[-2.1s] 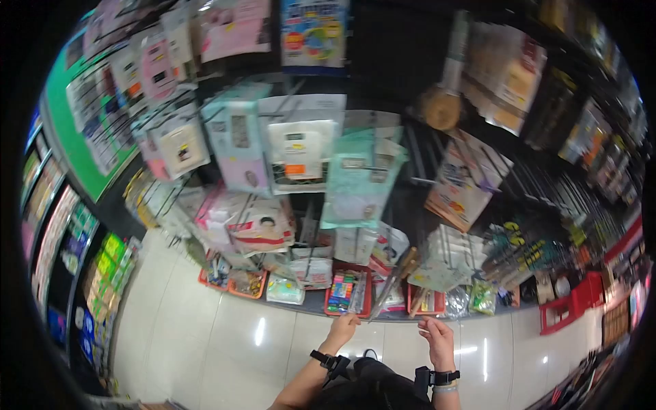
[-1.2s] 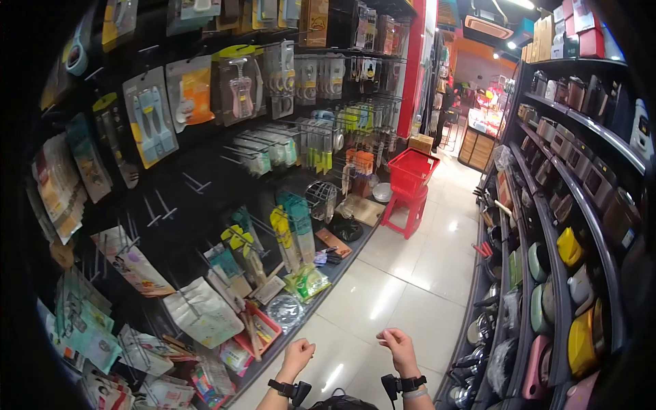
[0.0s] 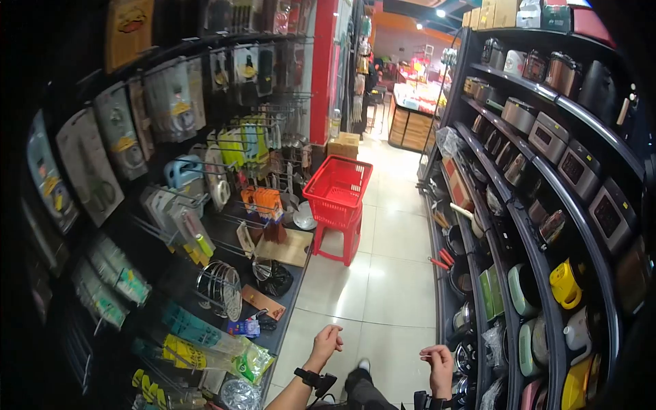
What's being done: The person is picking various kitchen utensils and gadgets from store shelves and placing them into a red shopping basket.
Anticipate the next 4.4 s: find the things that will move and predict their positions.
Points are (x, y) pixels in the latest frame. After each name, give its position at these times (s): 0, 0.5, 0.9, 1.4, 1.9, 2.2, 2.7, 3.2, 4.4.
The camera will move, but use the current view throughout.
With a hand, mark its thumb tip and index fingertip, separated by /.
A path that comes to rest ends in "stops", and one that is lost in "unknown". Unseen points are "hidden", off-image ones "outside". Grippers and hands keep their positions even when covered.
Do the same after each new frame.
red shopping basket: (337, 191) (337, 191) (337, 191) (336, 180) (338, 183) (340, 180) (343, 181) (342, 180) (344, 175)
left hand: (334, 328)/(340, 330) (334, 236)/(335, 241) (339, 211)/(339, 216) (332, 192)/(312, 191) (329, 197)/(310, 195) (333, 196)/(315, 194) (338, 200)/(318, 199) (336, 194)/(323, 200) (293, 103)/(283, 105)
right hand: (438, 347)/(433, 348) (433, 228)/(427, 234) (420, 199)/(415, 202) (397, 157)/(394, 161) (378, 165)/(378, 167) (369, 166)/(378, 165) (372, 172)/(377, 162) (372, 174)/(374, 164) (374, 176)/(375, 180)

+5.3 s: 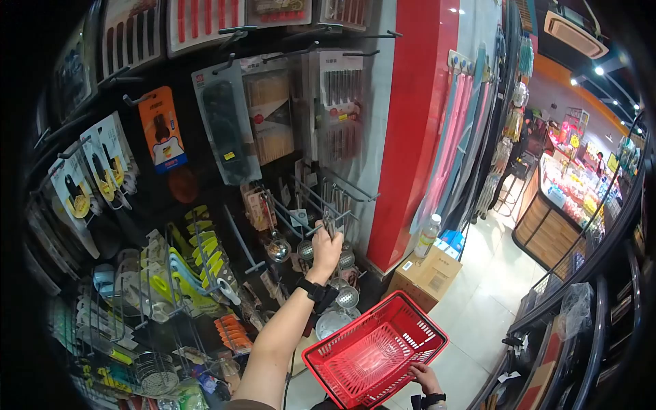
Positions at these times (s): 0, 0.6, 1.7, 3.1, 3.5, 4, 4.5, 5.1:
bunch of steel skimmers: (336, 256) (382, 294) (399, 345) (395, 345) (395, 332) (392, 319) stops
left hand: (338, 230)/(328, 226) (387, 262)/(383, 255) (424, 317)/(418, 309) (398, 338)/(389, 318) (332, 372)/(328, 369) (334, 387)/(327, 385) (329, 379)/(316, 377) (328, 380)/(318, 378)
right hand: (411, 366)/(410, 363) (416, 339)/(419, 327) (399, 332)/(397, 326) (388, 341)/(390, 334) (395, 321)/(400, 319) (390, 313)/(397, 309) (382, 285)/(392, 277) (325, 195)/(332, 193)

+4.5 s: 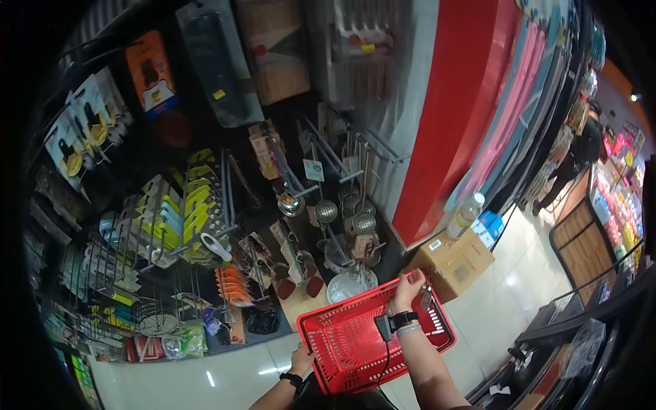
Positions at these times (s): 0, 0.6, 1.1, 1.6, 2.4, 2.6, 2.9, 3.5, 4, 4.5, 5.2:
bunch of steel skimmers: (365, 200) (365, 200) (373, 200) (388, 241) (405, 327) (404, 325) (405, 321) (407, 322) (403, 322) stops
right hand: (398, 269)/(412, 262) (349, 152)/(359, 151) (366, 152)/(371, 155) (392, 177)/(385, 186) (428, 303)/(423, 306) (433, 301)/(430, 304) (429, 301)/(435, 306) (431, 301)/(440, 306) (428, 307)/(447, 316) (410, 264)/(421, 258) (352, 141)/(354, 138)

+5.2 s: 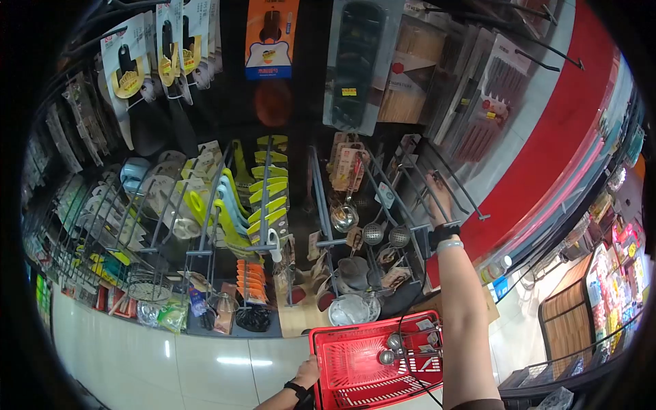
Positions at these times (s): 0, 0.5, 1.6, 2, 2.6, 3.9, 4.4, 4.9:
steel skimmers with tag: (412, 215) (429, 261) (389, 228) (404, 271) (434, 309) (425, 366) (416, 368) (414, 370)
right hand: (428, 178)/(428, 175) (464, 223)/(462, 220) (402, 185)/(404, 186) (427, 221)/(427, 228) (479, 295)/(465, 299) (461, 364)/(451, 364) (450, 364)/(441, 365) (452, 366)/(458, 375)

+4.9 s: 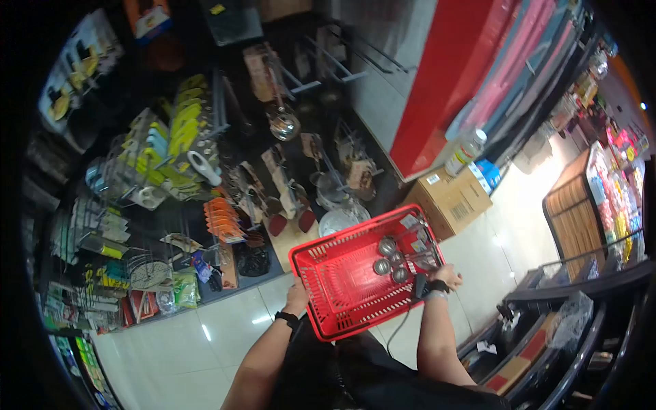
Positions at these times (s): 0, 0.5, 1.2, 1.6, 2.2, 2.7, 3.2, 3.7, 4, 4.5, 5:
bunch of carded steel ladles: (275, 98) (275, 98) (275, 98) (287, 94) (281, 109) (313, 164) (378, 264) (412, 277) (405, 282) (403, 280) (402, 287)
left hand: (314, 290)/(305, 284) (296, 280)/(289, 279) (276, 153)/(264, 139) (270, 77)/(255, 69) (267, 69)/(272, 73) (293, 114)/(298, 116) (408, 250)/(409, 246) (359, 272)/(361, 267) (331, 267)/(331, 265) (273, 238)/(274, 235) (193, 159)/(181, 148)
right hand: (455, 272)/(465, 283) (461, 276)/(471, 283) (391, 262)/(397, 258) (387, 313)/(391, 309) (398, 308)/(400, 305) (391, 280)/(393, 275) (416, 258)/(417, 244) (427, 277)/(430, 274) (422, 282)/(426, 280) (434, 289)/(451, 277) (426, 304)/(450, 304)

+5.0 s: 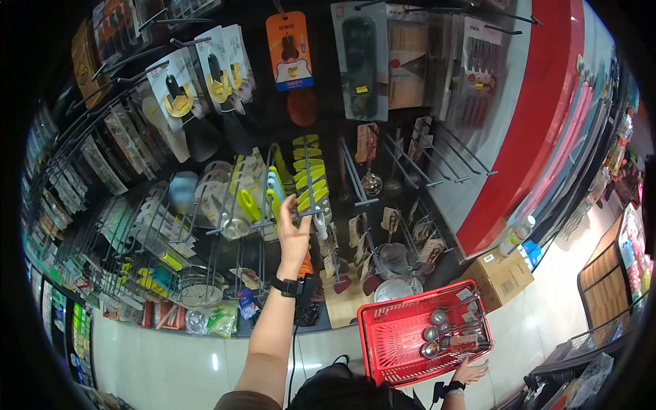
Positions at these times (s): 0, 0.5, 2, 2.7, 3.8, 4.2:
white peelers on green cards: (317, 213) (323, 243) (373, 316) stops
white peelers on green cards: hidden (311, 196) (311, 196) (314, 190) (405, 310) (406, 324)
left hand: (308, 210)/(297, 197) (308, 229)/(309, 221) (360, 311)/(358, 302) (310, 182)/(293, 166) (405, 305)/(405, 300) (402, 320)/(403, 319)
right hand: (468, 358)/(489, 358) (466, 350)/(486, 347) (432, 365)/(446, 358) (434, 365)/(452, 358) (428, 364)/(439, 357) (433, 370)/(442, 364)

